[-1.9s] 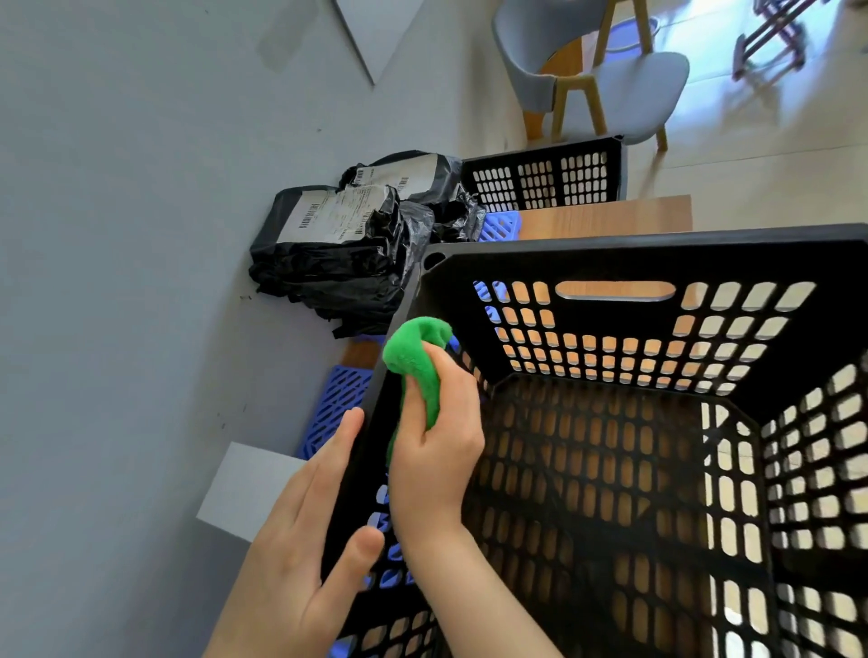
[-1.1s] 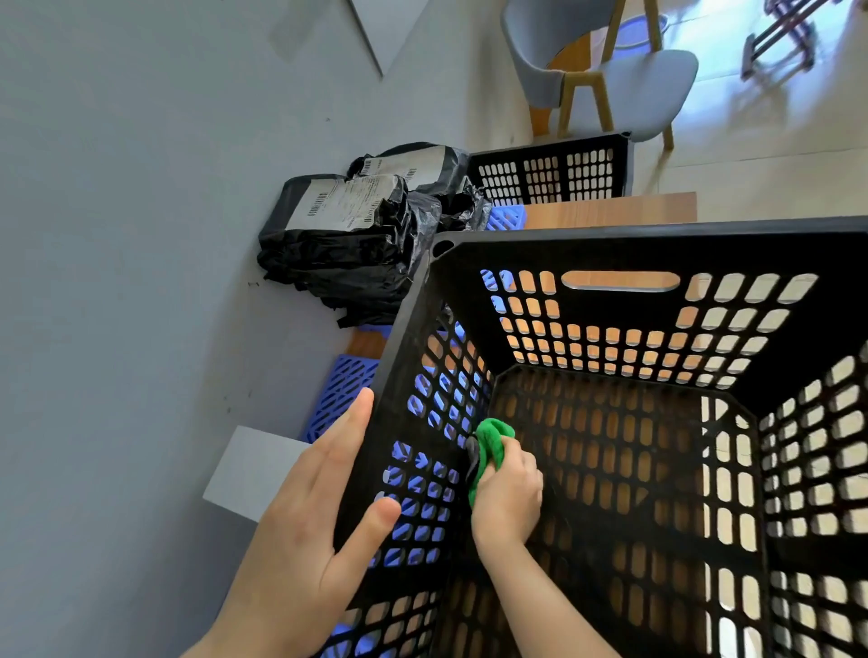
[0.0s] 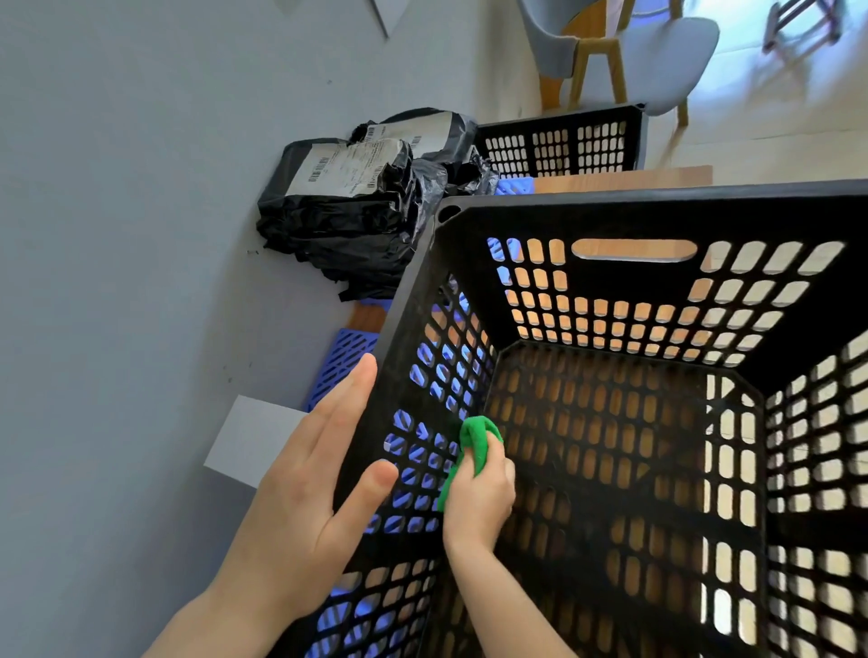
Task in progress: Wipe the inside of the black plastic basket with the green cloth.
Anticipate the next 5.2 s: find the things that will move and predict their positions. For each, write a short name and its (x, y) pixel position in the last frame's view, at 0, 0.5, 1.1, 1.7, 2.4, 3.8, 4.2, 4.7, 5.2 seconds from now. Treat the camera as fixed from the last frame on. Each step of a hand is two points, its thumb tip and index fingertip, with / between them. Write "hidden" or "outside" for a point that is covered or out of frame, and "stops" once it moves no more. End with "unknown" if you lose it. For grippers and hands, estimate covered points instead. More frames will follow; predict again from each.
green cloth: (473, 442) (423, 407) (445, 443) (452, 468) (380, 500) (406, 579) (402, 598) outside (510, 636)
left hand: (395, 454)/(378, 358) (383, 453)/(373, 360) (382, 448)/(375, 359) (376, 449)/(369, 361) (349, 446)/(364, 366) (359, 441)/(364, 364) (366, 449)/(368, 367) (358, 475)/(365, 372) (385, 490)/(363, 415)
right hand: (472, 453)/(484, 429) (423, 426)/(433, 393) (440, 449)/(452, 422) (450, 477)/(456, 454) (360, 513)/(376, 477) (402, 594)/(413, 554) (404, 610)/(407, 586) outside (509, 640)/(467, 577)

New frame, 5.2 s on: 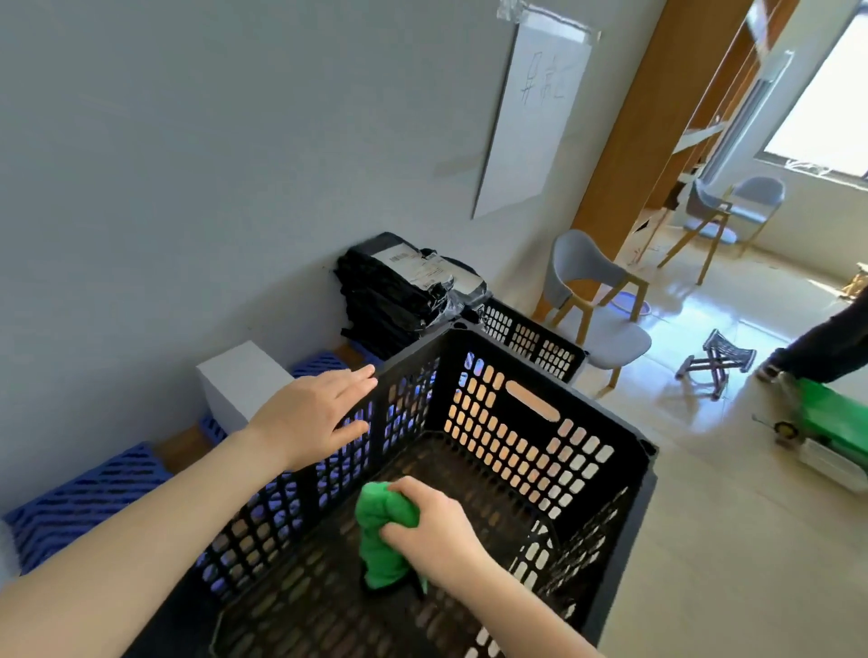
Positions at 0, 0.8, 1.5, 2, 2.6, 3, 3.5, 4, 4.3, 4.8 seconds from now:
green cloth: (382, 529) (478, 347) (450, 386) (441, 408) (458, 350) (444, 414) (465, 343) (450, 388) (440, 421) (480, 369)
left hand: (364, 423)/(364, 387) (392, 422)/(387, 386) (382, 404)/(383, 373) stops
right hand: (383, 527)/(376, 492) (490, 381)/(480, 347) (458, 398)/(450, 398) (457, 428)/(456, 432) (473, 358)/(455, 354) (451, 437)/(455, 442) (490, 355)/(471, 347) (467, 401)/(455, 401) (465, 444)/(459, 445) (503, 384)/(486, 375)

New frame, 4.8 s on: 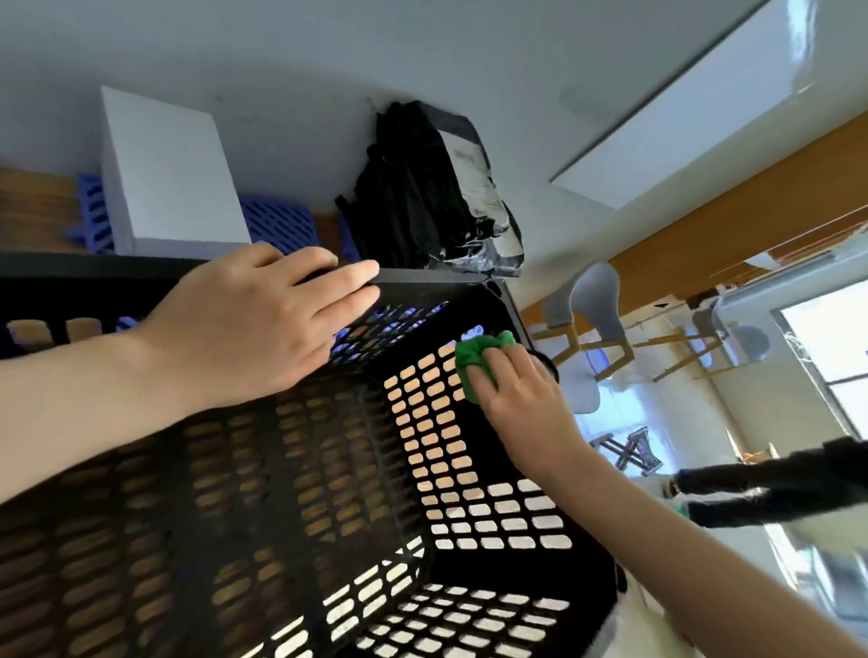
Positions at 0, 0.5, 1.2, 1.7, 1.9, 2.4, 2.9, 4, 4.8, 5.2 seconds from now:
green cloth: (481, 357) (458, 371) (447, 384) (474, 394) (434, 392) (408, 393) (453, 560) (476, 550) (504, 560) (479, 349)
left hand: (335, 321)/(360, 275) (340, 323)/(381, 266) (332, 321)/(372, 269) (344, 320)/(379, 268) (339, 320)/(379, 267) (335, 316)/(374, 265) (336, 321)/(379, 277) (333, 319)/(375, 275) (331, 317)/(370, 269) (329, 317)/(366, 268)
right hand: (497, 394)/(483, 368) (465, 406)/(450, 398) (464, 438)/(444, 435) (492, 431)/(474, 424) (455, 443)/(436, 436) (417, 447)/(413, 442) (450, 544)/(452, 542) (485, 536)/(481, 542) (520, 572)/(523, 594) (486, 382)/(468, 365)

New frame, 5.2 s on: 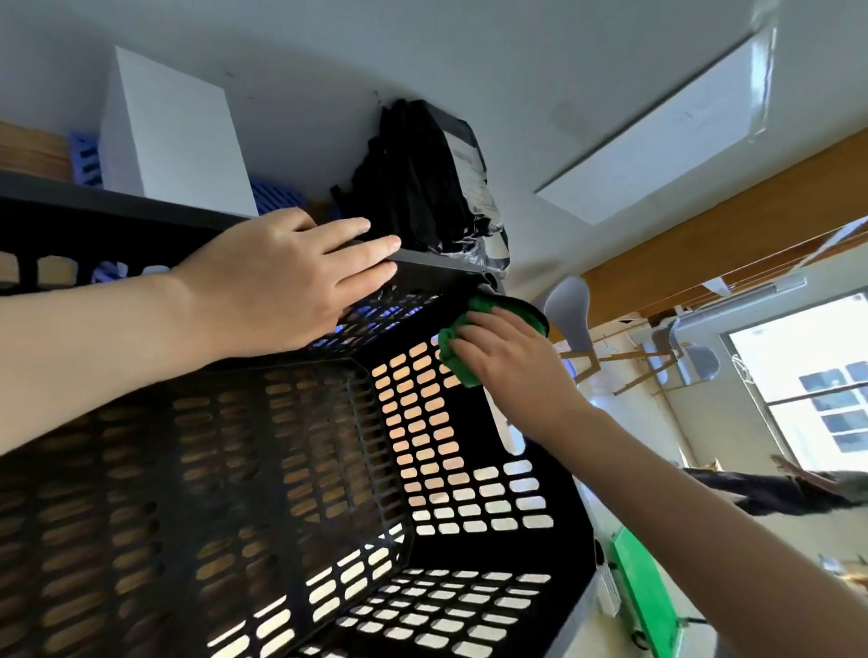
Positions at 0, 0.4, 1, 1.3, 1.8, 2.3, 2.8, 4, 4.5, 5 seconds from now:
green cloth: (475, 335) (535, 497) (472, 545) (420, 540) (471, 487) (521, 429) (469, 363) (444, 429) (418, 474) (501, 484)
right hand: (480, 367)/(464, 350) (553, 530)/(538, 532) (501, 543)/(498, 547) (428, 531)/(434, 536) (502, 562)/(502, 554) (517, 467)/(522, 480) (473, 393)/(462, 388) (458, 487)/(447, 488) (410, 515)/(411, 515) (525, 559)/(528, 553)

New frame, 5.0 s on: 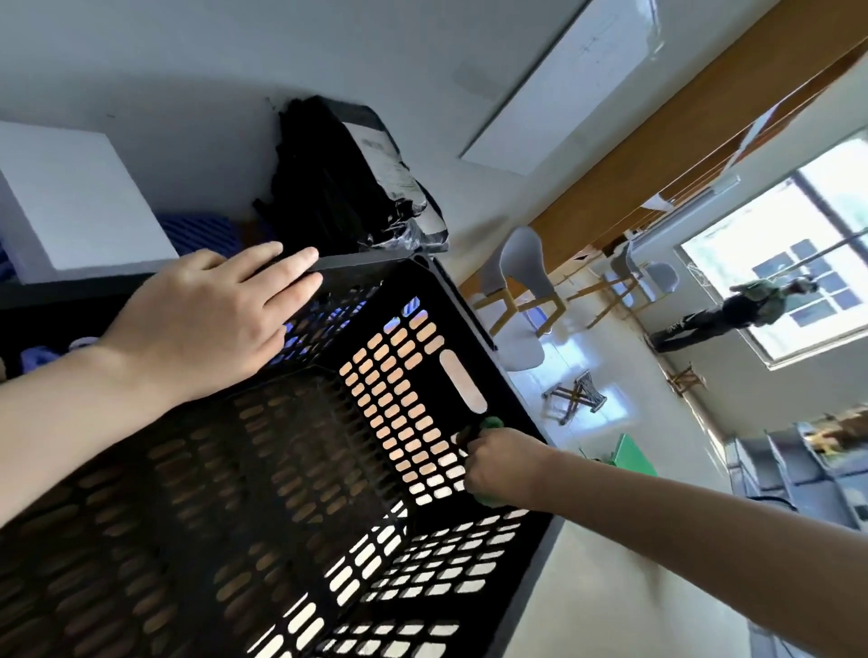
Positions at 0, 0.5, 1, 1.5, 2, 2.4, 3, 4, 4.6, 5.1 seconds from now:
green cloth: (480, 441) (555, 438) (506, 392) (408, 376) (255, 471) outside outside outside outside outside
left hand: (282, 312)/(304, 267) (288, 325)/(310, 277) (293, 350)/(324, 276) outside/(58, 546) outside outside outside outside unknown
right hand: (514, 500)/(515, 494) (559, 457)/(531, 450) (509, 398)/(489, 366) (394, 385)/(394, 367) (239, 469)/(220, 475) outside outside outside outside outside

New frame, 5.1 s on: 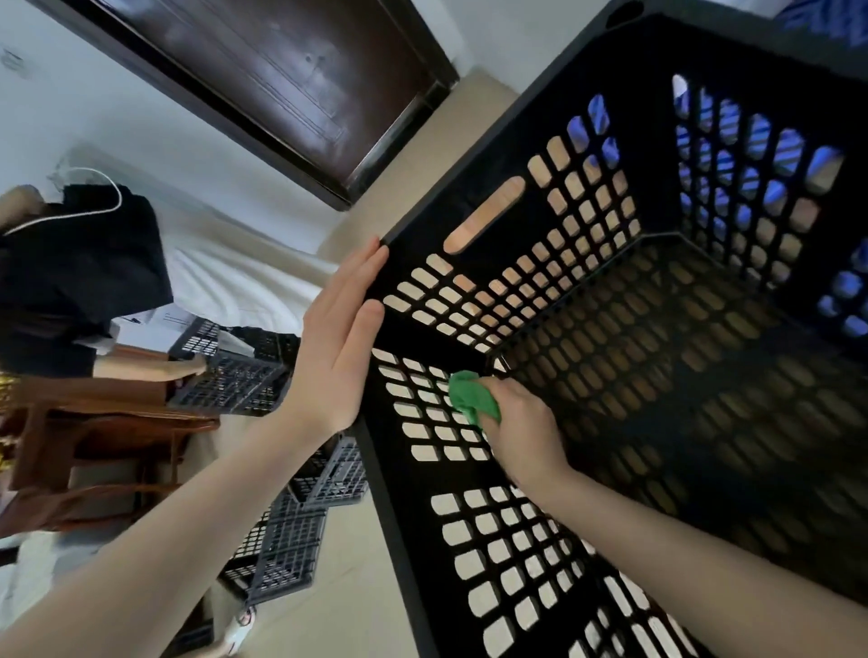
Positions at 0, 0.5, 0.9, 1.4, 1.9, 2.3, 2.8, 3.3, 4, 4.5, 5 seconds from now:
green cloth: (472, 397) (418, 400) (479, 417) (458, 428) (497, 438) (493, 445) (518, 476) (471, 493) (525, 502) (530, 520) (529, 587)
right hand: (481, 415)/(473, 380) (422, 410)/(415, 375) (485, 435)/(479, 403) (464, 444)/(449, 403) (510, 459)/(498, 423) (501, 460)/(492, 429) (529, 497)/(517, 465) (472, 502)/(454, 468) (535, 518)/(514, 480) (537, 540)/(520, 505) (554, 613)/(507, 559)

